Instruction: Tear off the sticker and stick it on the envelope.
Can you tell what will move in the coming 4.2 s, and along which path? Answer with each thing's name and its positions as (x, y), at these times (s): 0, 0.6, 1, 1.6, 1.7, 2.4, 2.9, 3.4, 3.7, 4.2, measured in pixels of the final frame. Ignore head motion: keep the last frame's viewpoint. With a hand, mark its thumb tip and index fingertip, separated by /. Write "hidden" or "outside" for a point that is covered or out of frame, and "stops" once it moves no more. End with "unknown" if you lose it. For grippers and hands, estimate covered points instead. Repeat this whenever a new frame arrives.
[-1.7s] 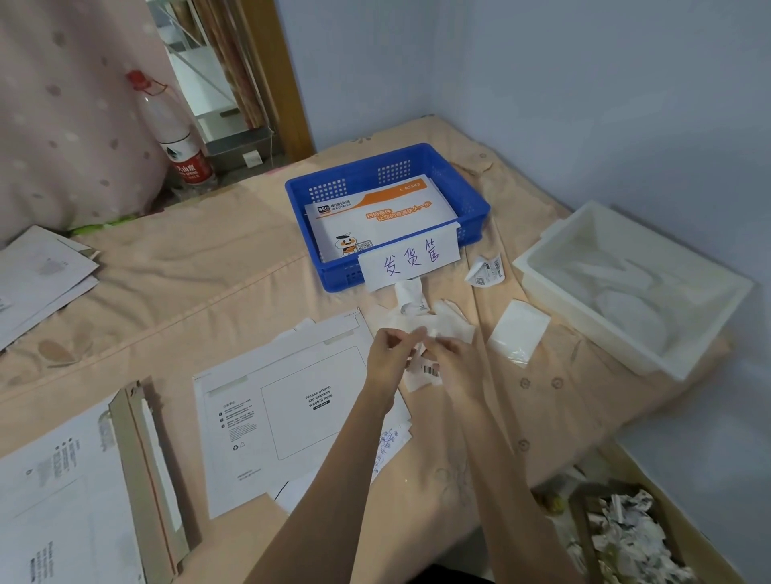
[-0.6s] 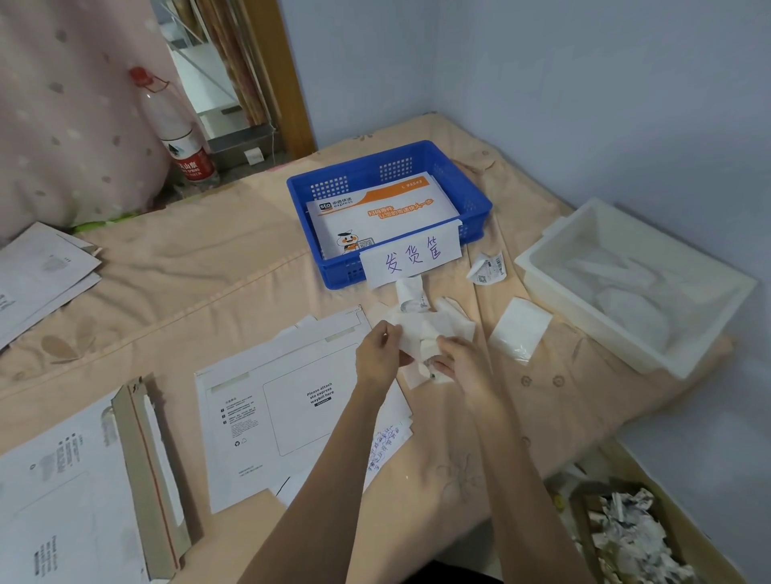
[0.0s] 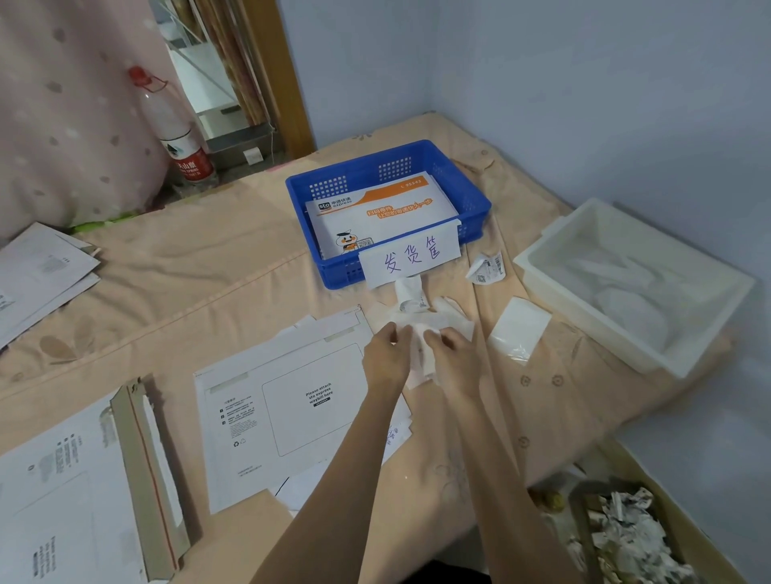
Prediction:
barcode shipping sticker: (423, 355) (427, 359) (431, 353) (424, 354) (425, 353) (434, 351) (421, 367) (426, 360) (428, 337) (424, 351)
translucent sticker backing sheet: (417, 341) (416, 340) (415, 337) (414, 318) (414, 321) (403, 321) (411, 334) (404, 327) (404, 326) (417, 320)
left hand: (407, 324)/(400, 346) (403, 328)/(399, 341) (394, 328)/(395, 341) (426, 325)/(427, 342) (423, 326)/(421, 359) (401, 328)/(408, 329) (420, 330)/(404, 339) (397, 327)/(394, 333) (396, 311)/(394, 327) (417, 338)/(423, 355)
right hand: (431, 333)/(431, 350) (423, 336)/(431, 351) (434, 338)/(426, 335) (424, 334)/(420, 345) (421, 337)/(417, 345) (446, 307)/(434, 309) (426, 336)/(429, 340) (433, 326)/(431, 329) (414, 337)/(416, 348) (419, 343)/(418, 343)

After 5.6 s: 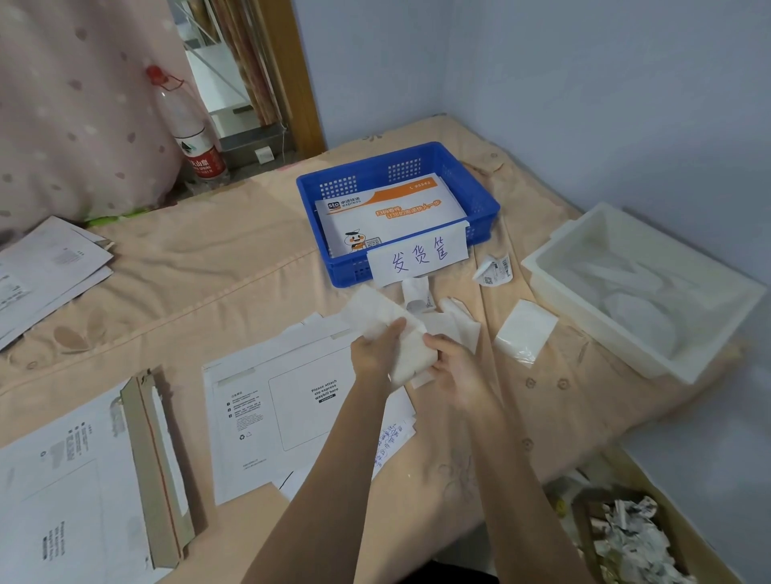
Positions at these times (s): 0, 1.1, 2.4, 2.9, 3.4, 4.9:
barcode shipping sticker: (413, 356) (418, 366) (371, 340) (323, 386) (324, 378) (324, 377)
translucent sticker backing sheet: (383, 323) (389, 325) (448, 341) stops
left hand: (406, 322)/(399, 333) (392, 334)/(399, 342) (368, 345)/(374, 349) (310, 374)/(311, 378) (302, 366)/(305, 378) (299, 365)/(294, 376)
right hand: (421, 338)/(426, 345) (416, 355)/(411, 352) (358, 357)/(364, 346) (337, 375)/(335, 362) (331, 360)/(335, 366) (333, 352)/(348, 358)

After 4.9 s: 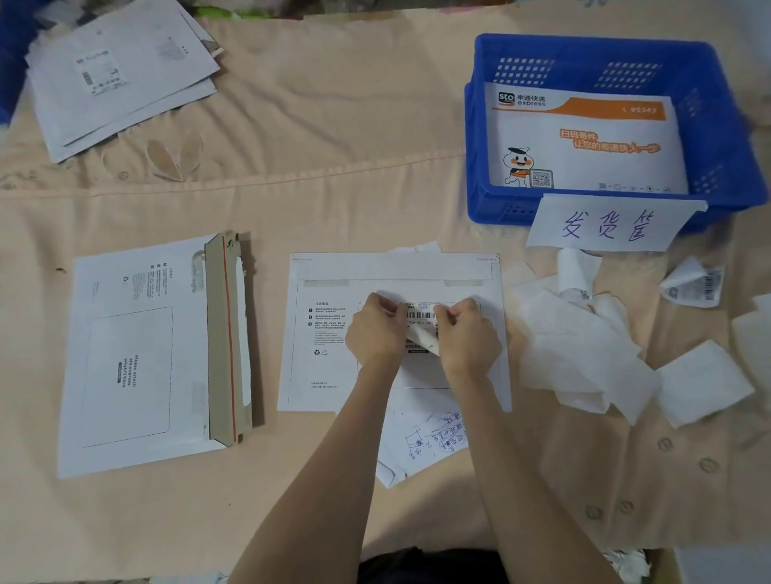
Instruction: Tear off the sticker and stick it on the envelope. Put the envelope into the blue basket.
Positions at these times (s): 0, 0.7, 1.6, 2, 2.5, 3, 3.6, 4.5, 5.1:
barcode shipping sticker: (422, 326) (428, 325) (422, 337) (418, 345) (418, 347) (419, 355) (417, 352) (415, 351) (398, 338)
sealed white and orange express envelope: (395, 331) (395, 331) (395, 331) (395, 331) (395, 331) (395, 331) (395, 331) (388, 339) (396, 354)
left hand: (399, 302)/(389, 309) (401, 300)/(384, 308) (412, 345)/(388, 339) (406, 356)/(386, 345) (406, 377)/(383, 349) (394, 387)/(387, 342) (394, 394)/(402, 307) (497, 328)/(462, 310) (465, 284)/(445, 268)
right hand: (443, 303)/(454, 314) (455, 299)/(460, 316) (415, 342)/(456, 324) (423, 367)/(457, 350) (420, 365)/(456, 347) (429, 398)/(453, 357) (442, 385)/(433, 308) (504, 330)/(489, 331) (465, 331)/(477, 346)

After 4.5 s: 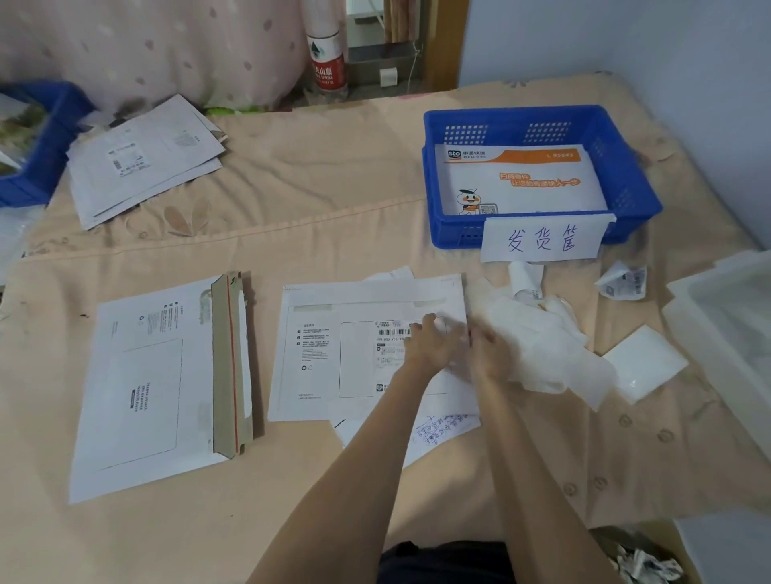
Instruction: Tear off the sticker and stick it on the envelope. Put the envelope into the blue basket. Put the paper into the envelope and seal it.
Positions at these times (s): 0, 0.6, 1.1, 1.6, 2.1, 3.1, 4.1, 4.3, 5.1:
barcode shipping sticker: (395, 354) (373, 328) hidden hidden hidden hidden hidden hidden hidden
sealed white and orange express envelope: (371, 347) (373, 340) (364, 293) (384, 334) (490, 291) (521, 182) stops
white envelope with open brown flap: (161, 384) (161, 384) (161, 384) (161, 384) (161, 384) (161, 384) (161, 384) (161, 384) (215, 375)
left hand: (460, 324)/(433, 318) (421, 278)/(407, 271) (326, 242)/(344, 229) (320, 297)/(322, 282) (414, 260)/(370, 243) (473, 173)/(445, 147) (390, 203)/(391, 203) (332, 247)/(326, 246) (203, 384)/(188, 371)
right hand: (470, 330)/(458, 333) (427, 318)/(435, 325) (382, 326)/(370, 353) (469, 352)/(466, 367) (598, 282)/(614, 293) (576, 186)/(603, 180) (505, 180)/(490, 186) (434, 225)/(425, 230) (231, 383)/(225, 388)

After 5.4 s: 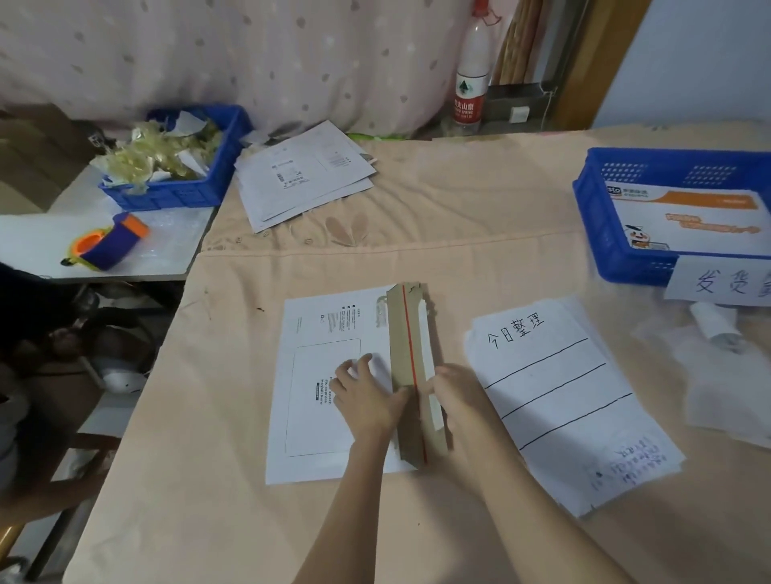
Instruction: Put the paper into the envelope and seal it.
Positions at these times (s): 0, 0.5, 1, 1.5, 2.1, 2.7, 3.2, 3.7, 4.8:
white envelope with open brown flap: (353, 379) (386, 376) (391, 378) (391, 379) (393, 376) (393, 373) (393, 371) (404, 359) (433, 381)
handwritten paper with three black lines: (569, 402) (569, 402) (569, 402) (569, 402) (569, 402) (569, 402) (569, 402) (569, 402) (595, 403)
left hand: (407, 383)/(368, 355) (440, 357)/(418, 325) (447, 350)/(426, 338) (452, 363)/(431, 324) (436, 357)/(450, 324) (433, 347)/(451, 312) (428, 326)/(437, 297) (427, 316)/(443, 295) (496, 357)/(514, 332)
right hand: (432, 391)/(431, 389) (452, 369)/(447, 359) (464, 378)/(464, 366) (464, 370)/(462, 350) (458, 359)/(457, 341) unknown

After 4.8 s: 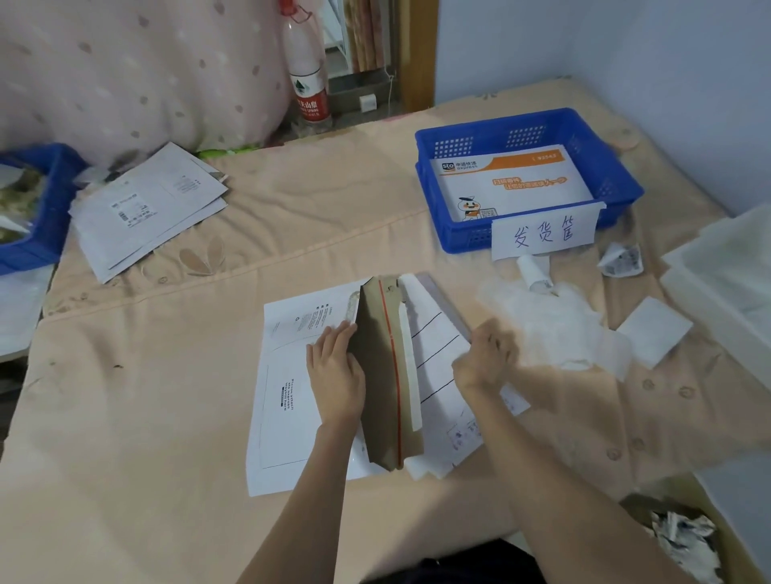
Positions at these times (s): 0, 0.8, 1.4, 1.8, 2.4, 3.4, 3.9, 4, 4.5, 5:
white envelope with open brown flap: (331, 383) (326, 371) (321, 370) (324, 370) (327, 364) (349, 354) (355, 352) (356, 352) (360, 352) (364, 350)
handwritten paper with three black lines: (446, 371) (437, 289) (405, 330) (405, 333) (394, 331) (387, 335) (389, 337) (389, 337) (395, 356) (399, 354)
left hand: (339, 358)/(352, 330) (338, 341)/(343, 311) (340, 342)/(347, 308) (343, 337)/(348, 304) (343, 336)/(348, 298) (358, 331)/(366, 296) (367, 330)/(373, 292) (367, 329)/(373, 292) (369, 329)/(377, 293) (375, 325)/(380, 292)
right hand: (474, 361)/(483, 333) (508, 294)/(500, 280) (456, 306)/(447, 297) (422, 345)/(423, 330) (411, 355)/(420, 343) (392, 361)/(397, 352) (383, 353)/(383, 354) (383, 355)/(382, 355) (388, 361)/(382, 368) (396, 341)/(399, 341)

